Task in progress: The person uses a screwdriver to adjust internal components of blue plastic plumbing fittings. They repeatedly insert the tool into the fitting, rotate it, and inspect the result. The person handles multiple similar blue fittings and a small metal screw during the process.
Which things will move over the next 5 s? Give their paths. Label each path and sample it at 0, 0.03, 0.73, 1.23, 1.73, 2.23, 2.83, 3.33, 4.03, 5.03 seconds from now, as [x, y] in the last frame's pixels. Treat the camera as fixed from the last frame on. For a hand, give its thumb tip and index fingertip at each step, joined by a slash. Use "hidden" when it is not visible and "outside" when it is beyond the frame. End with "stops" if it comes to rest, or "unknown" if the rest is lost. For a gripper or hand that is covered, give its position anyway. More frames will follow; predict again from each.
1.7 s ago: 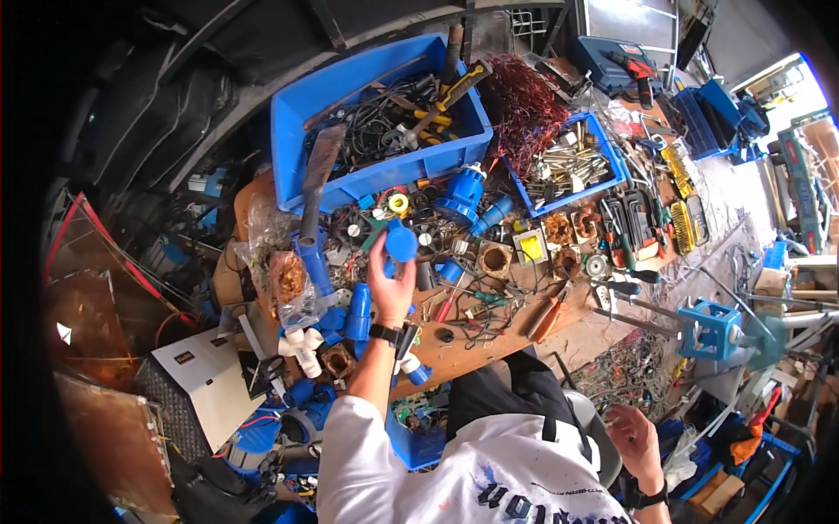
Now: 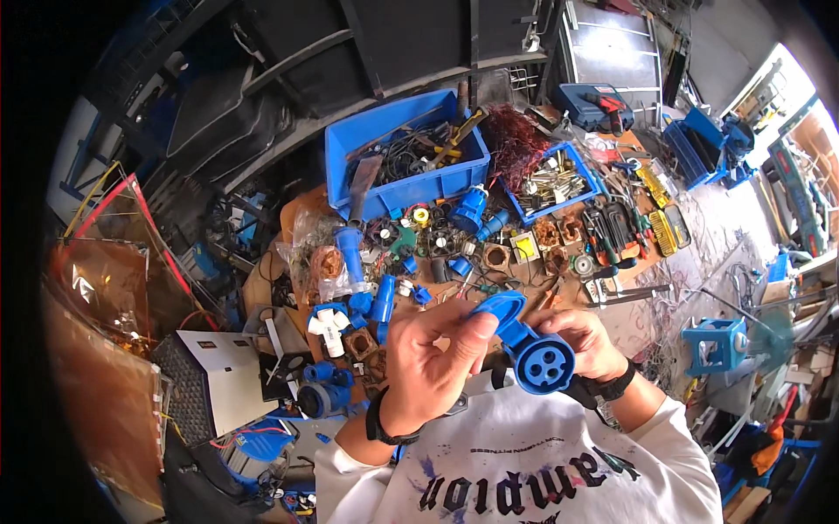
blue industrial socket with hinged lid: [539, 358] [541, 359] [539, 373] [543, 384] [518, 354] [509, 336] [496, 334] [503, 344] [496, 334] [507, 323]
left hand: [488, 313]/[495, 328] [490, 316]/[496, 328] [496, 347]/[491, 338] [517, 380]/[502, 339] [497, 304]/[476, 329] [518, 378]/[517, 293] [498, 383]/[502, 295] [507, 386]/[508, 303] [504, 373]/[500, 295] [507, 361]/[486, 292]
right hand: [564, 386]/[537, 328] [567, 386]/[538, 328] [566, 398]/[536, 342] [570, 409]/[542, 352] [546, 337]/[509, 333] [555, 305]/[511, 313] [522, 372]/[533, 316] [509, 388]/[523, 326] [506, 376]/[528, 313] [522, 365]/[534, 286]

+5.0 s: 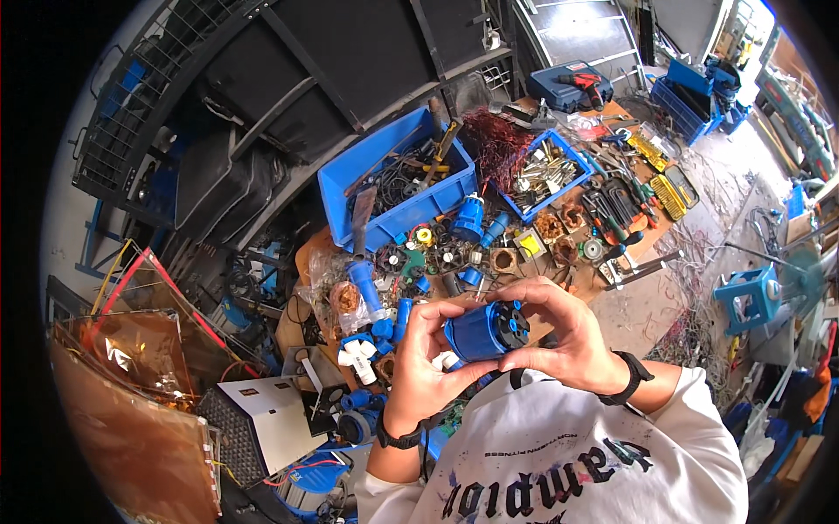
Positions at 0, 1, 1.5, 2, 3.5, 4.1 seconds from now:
blue industrial socket with hinged lid: [485, 331] [484, 324] [514, 343] [510, 355] [461, 355] [461, 363]
red-handled screwdriver: [473, 308] [473, 308] [473, 308] [473, 308] [476, 332] [470, 335]
left hand: [497, 367]/[462, 305] [473, 337]/[495, 313] [518, 345]/[517, 341] [514, 341]/[514, 347] [478, 343]/[477, 346] [475, 342]/[467, 345]
right hand: [504, 370]/[503, 292] [510, 311]/[501, 287] [600, 356]/[596, 355] [609, 340]/[604, 341] [583, 336]/[581, 337] [585, 337]/[584, 337]

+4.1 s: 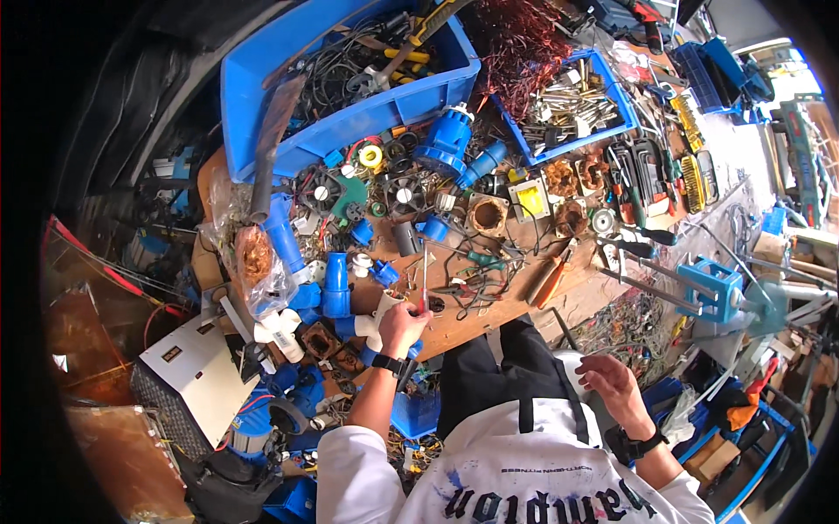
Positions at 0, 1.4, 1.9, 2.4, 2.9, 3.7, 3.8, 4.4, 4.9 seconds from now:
blue industrial socket with hinged lid: [410, 341] [355, 268] [456, 367] [631, 499] [684, 484] [668, 520] outside outside [672, 519]
green-handled screwdriver: [475, 258] [385, 271] [604, 422] [696, 398] [746, 408] [737, 436] [731, 434] [747, 465] [751, 475]
left hand: [429, 314]/[419, 314] [381, 285]/[373, 271] [578, 422]/[595, 412] [656, 499]/[613, 473] [689, 506]/[671, 473] outside/[684, 471] outside/[684, 477] [693, 523]/[685, 493] [702, 494]/[692, 496]
right hand: [589, 374]/[584, 365] [606, 410]/[601, 391] [627, 441]/[606, 407] [691, 434]/[678, 423] [701, 477]/[706, 438] [718, 476]/[721, 456] [721, 468]/[728, 445] [748, 481]/[762, 465] [756, 485]/[769, 475]

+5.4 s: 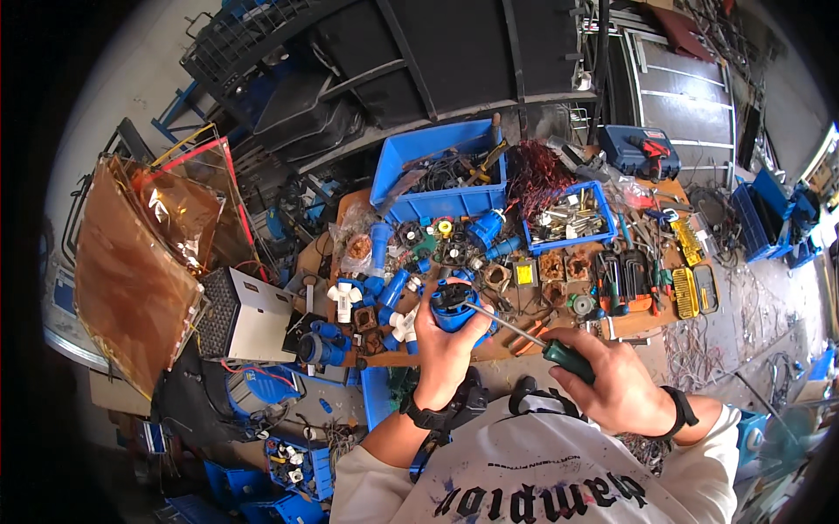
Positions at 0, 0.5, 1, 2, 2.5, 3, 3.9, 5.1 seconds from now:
blue industrial socket with hinged lid: [456, 308] [458, 297] [453, 302] [463, 322] [463, 317] [457, 313] [454, 313] [462, 340]
green-handled screwdriver: [548, 348] [549, 339] [537, 340] [571, 333] [562, 344] [552, 360] [540, 355] [573, 344]
left hand: [488, 311]/[466, 285] [486, 300]/[470, 280] [476, 302]/[464, 286] [474, 321]/[483, 303] [487, 328]/[482, 303] [482, 322]/[473, 298] [475, 318]/[473, 297] [479, 348]/[491, 331]
right hand: [561, 378]/[557, 338] [560, 367]/[555, 326] [542, 363]/[538, 345] [591, 359]/[582, 322] [582, 370]/[578, 330] [563, 389]/[561, 343] [542, 378]/[536, 355] [600, 370]/[585, 338]

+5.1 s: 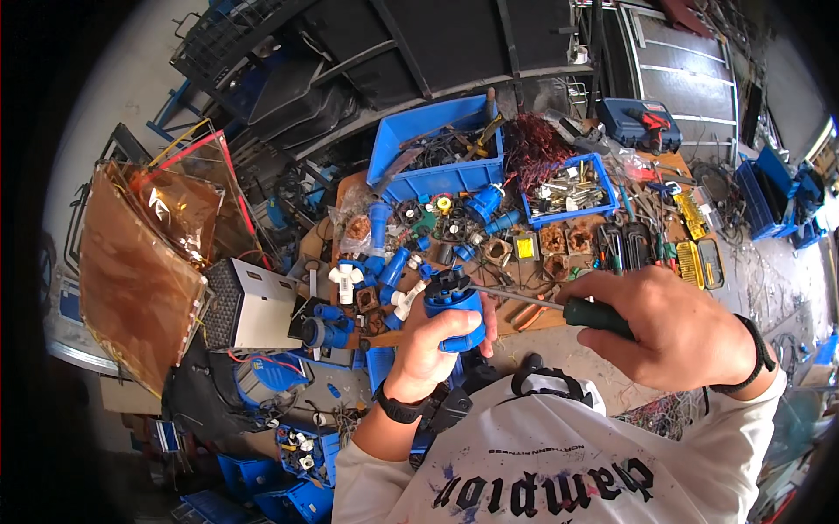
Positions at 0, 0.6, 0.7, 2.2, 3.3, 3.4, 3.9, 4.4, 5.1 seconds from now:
blue industrial socket with hinged lid: [454, 309] [450, 313] [449, 312] [450, 296] [464, 295] [465, 298] [460, 301] [462, 300] [453, 293]
green-handled screwdriver: [568, 309] [553, 323] [552, 323] [539, 325] [560, 307] [565, 308] [568, 319] [568, 319] [547, 313]
left hand: [471, 316]/[484, 299] [464, 318]/[472, 295] [464, 319]/[472, 295] [467, 308]/[470, 282] [479, 297]/[485, 291] [477, 297]/[485, 294] [476, 302]/[483, 285] [480, 301]/[481, 282] [474, 292]/[472, 274]
right hand: [597, 337]/[581, 303] [570, 346]/[559, 309] [569, 347]/[558, 311] [546, 345]/[541, 318] [578, 333]/[566, 298] [583, 333]/[570, 296] [588, 347]/[572, 306] [588, 347]/[571, 305] [563, 341]/[552, 303]

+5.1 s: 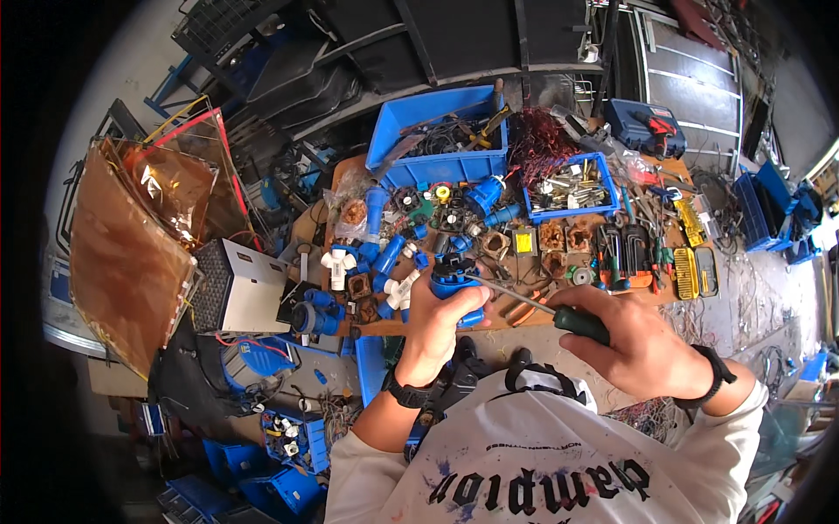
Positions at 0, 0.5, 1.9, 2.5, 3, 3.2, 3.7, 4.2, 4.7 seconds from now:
blue industrial socket with hinged lid: [458, 288] [482, 287] [457, 278] [457, 274] [457, 268] [456, 263] [462, 264] [454, 273] [413, 269]
green-handled screwdriver: [557, 316] [541, 302] [548, 316] [546, 315] [545, 311] [548, 301] [565, 285] [554, 294] [493, 288]
left hand: [481, 289]/[478, 270] [497, 286]/[500, 268] [488, 284]/[472, 264] [483, 284]/[470, 255] [484, 278]/[471, 251] [484, 272]/[469, 248] [488, 277]/[474, 242] [481, 283]/[479, 260] [433, 275]/[433, 256]
right hand: [573, 345]/[563, 306] [547, 333]/[541, 313] [555, 342]/[549, 314] [556, 336]/[537, 312] [558, 328]/[535, 309] [551, 323]/[543, 293] [573, 315]/[560, 286] [567, 319]/[555, 279] [502, 309]/[499, 282]

